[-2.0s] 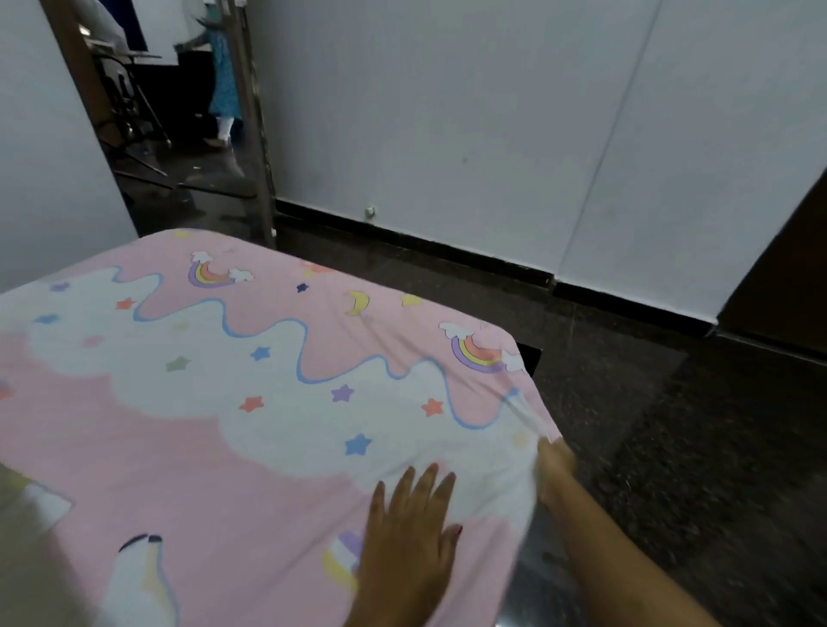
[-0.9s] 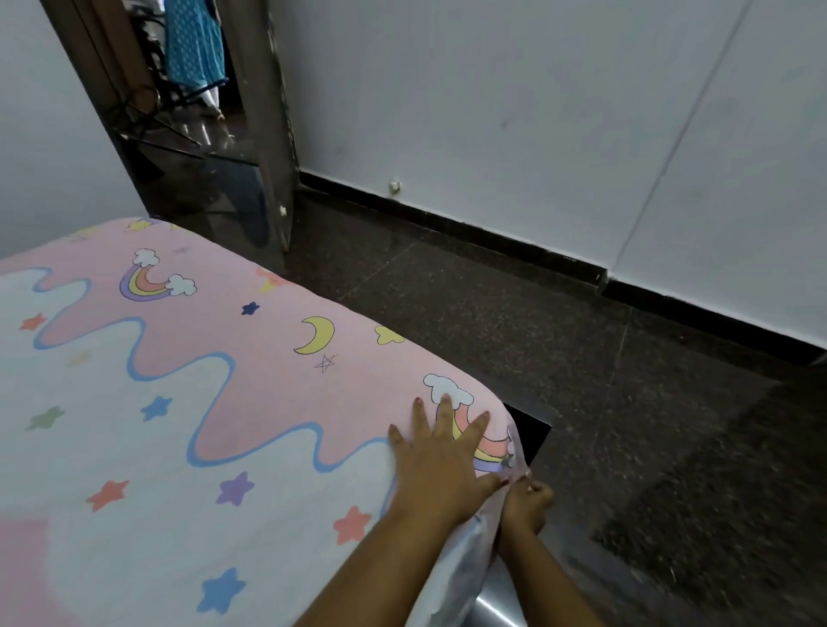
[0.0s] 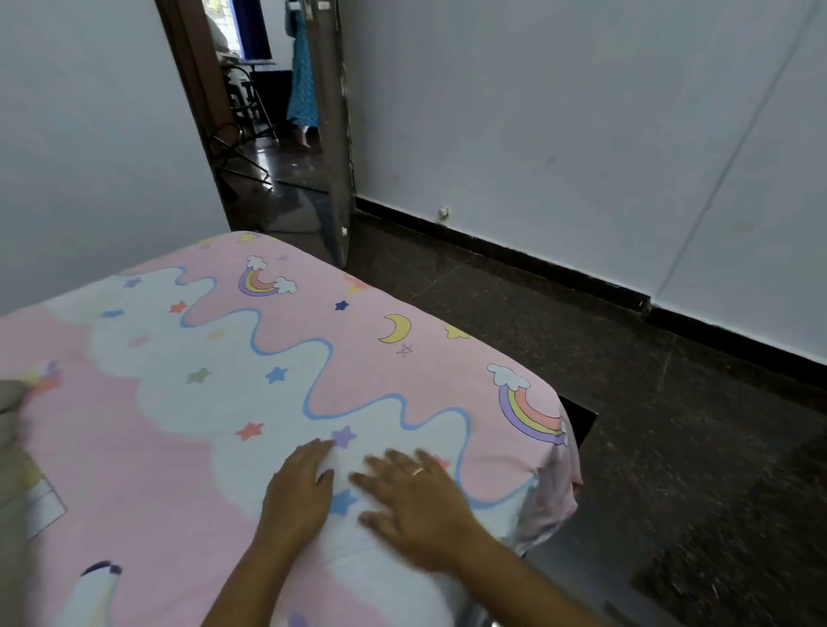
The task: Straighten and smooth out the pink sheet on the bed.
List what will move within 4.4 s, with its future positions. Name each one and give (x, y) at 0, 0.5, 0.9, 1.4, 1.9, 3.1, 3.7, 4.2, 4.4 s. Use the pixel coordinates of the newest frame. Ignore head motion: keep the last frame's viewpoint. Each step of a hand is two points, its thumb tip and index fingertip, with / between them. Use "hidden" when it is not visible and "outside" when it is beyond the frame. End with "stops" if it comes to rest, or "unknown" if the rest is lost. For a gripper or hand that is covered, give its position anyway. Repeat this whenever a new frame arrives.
pink unicorn-print bed sheet: (239, 427) (215, 446) (195, 456) (142, 482) (141, 480) (240, 467) (207, 422) (228, 396) (249, 377)
left hand: (326, 470)/(330, 436) (327, 473)/(323, 436) (267, 497)/(268, 449) (144, 565)/(155, 513) (175, 556)/(183, 513) (381, 449)/(359, 459) (353, 418)/(341, 418) (344, 409)/(331, 389) (338, 402)/(329, 386)
right hand: (365, 519)/(359, 488) (353, 477)/(354, 453) (441, 367)/(450, 346) (275, 490)/(277, 472) (212, 568)/(219, 543) (444, 425)/(442, 430) (414, 375)/(410, 348) (372, 419)/(353, 400) (364, 415)/(339, 396)

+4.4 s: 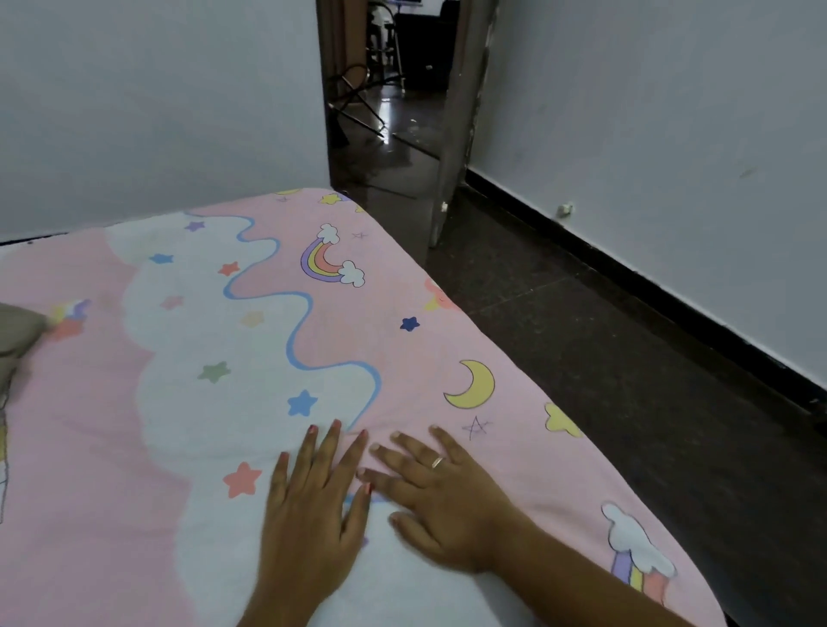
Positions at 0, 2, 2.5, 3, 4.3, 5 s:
pink unicorn-print bed sheet: (258, 407) hidden hidden hidden (120, 314) (126, 300)

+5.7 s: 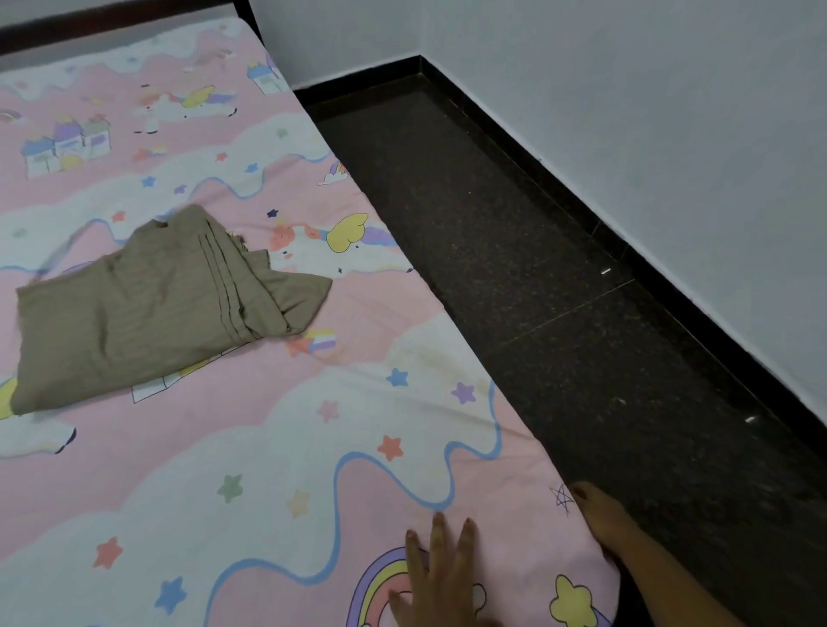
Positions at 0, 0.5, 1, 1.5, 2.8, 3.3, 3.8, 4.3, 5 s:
pink unicorn-print bed sheet: (239, 388) (260, 392) (276, 394) (250, 393) (41, 522) outside outside outside outside
left hand: outside/(453, 535) (477, 406)/(439, 395) (535, 453)/(488, 452) (529, 469)/(476, 439) outside unknown
right hand: (559, 492)/(564, 502) (542, 487)/(538, 490) (541, 494)/(538, 509) (552, 473)/(552, 480) outside outside outside outside outside

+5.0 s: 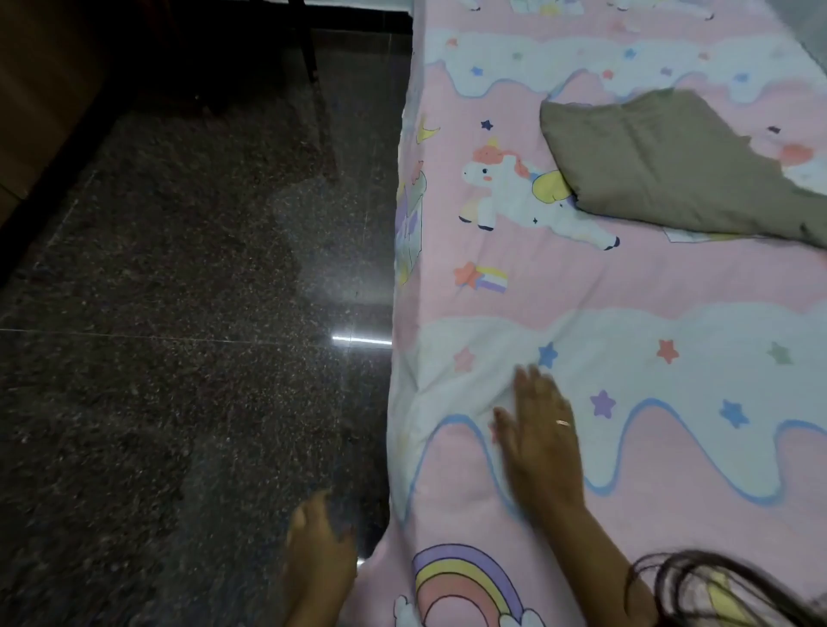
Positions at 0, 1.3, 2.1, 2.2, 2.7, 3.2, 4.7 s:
pink unicorn-print bed sheet: (607, 291) (733, 317) outside outside outside outside outside
left hand: (346, 525)/(327, 489) (717, 572)/(648, 534) outside outside outside outside outside
right hand: (500, 408)/(517, 373) outside outside outside outside outside outside

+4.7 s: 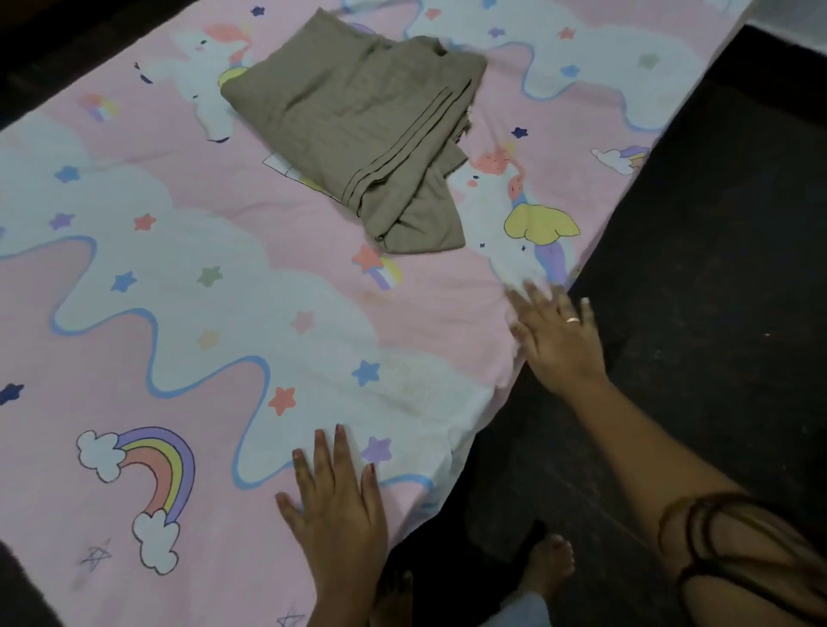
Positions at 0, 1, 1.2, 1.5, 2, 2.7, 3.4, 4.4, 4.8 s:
pink unicorn-print bed sheet: (297, 259) (351, 260) (349, 242) (426, 265) (490, 122) (503, 89) (514, 53) outside outside
left hand: (364, 460)/(342, 434) (492, 419)/(458, 370) (508, 414)/(486, 344) (539, 351)/(506, 303) (574, 285)/(526, 232) (586, 246)/(548, 204) (648, 183)/(621, 153) (664, 100)/(632, 104) (669, 80)/(639, 75)
right hand: (518, 322)/(514, 288) (495, 368)/(470, 334) (574, 260)/(581, 206) (535, 309)/(504, 282) (627, 149)/(644, 148) (670, 120)/(675, 131) (705, 82)/(702, 98) (654, 86)/(633, 80) (739, 8)/(755, 12)

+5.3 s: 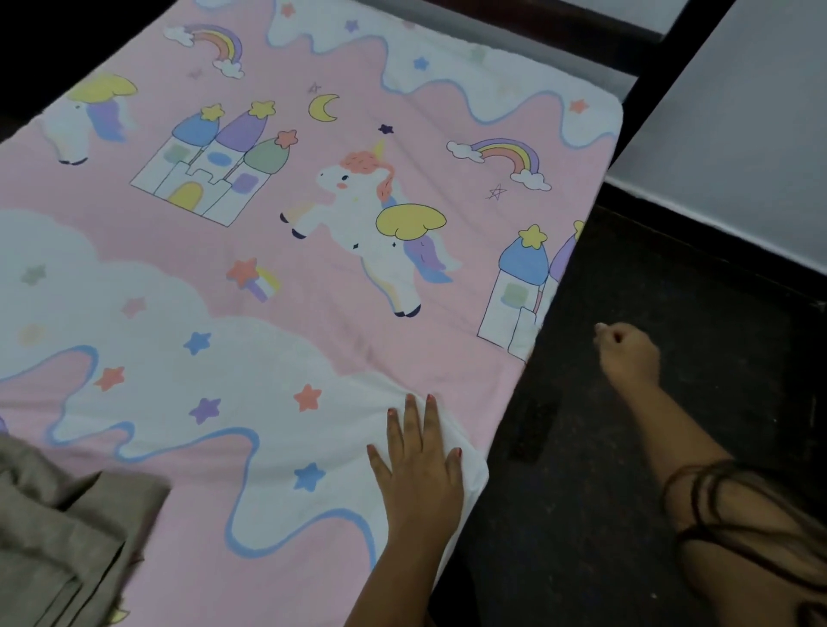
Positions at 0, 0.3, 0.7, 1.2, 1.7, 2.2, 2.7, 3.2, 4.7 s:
pink unicorn-print bed sheet: (284, 304) (298, 295) (309, 280) (317, 278) (333, 253) (362, 224) (394, 180) (408, 147) (392, 153)
left hand: (453, 448)/(430, 416) (470, 455)/(440, 399) (498, 412)/(462, 364) (499, 362)/(475, 324) (535, 325)/(509, 284) (552, 276)/(526, 243) (570, 234)/(546, 204) (575, 183)/(557, 156) (594, 124)/(577, 102)
right hand: (602, 323)/(594, 339) (534, 308)/(542, 313) (550, 296)/(553, 301) (563, 250)/(568, 255) (587, 232)/(586, 240) (588, 197)/(586, 206) (614, 187)/(610, 197) (603, 149)/(607, 164) (608, 149)/(606, 163)

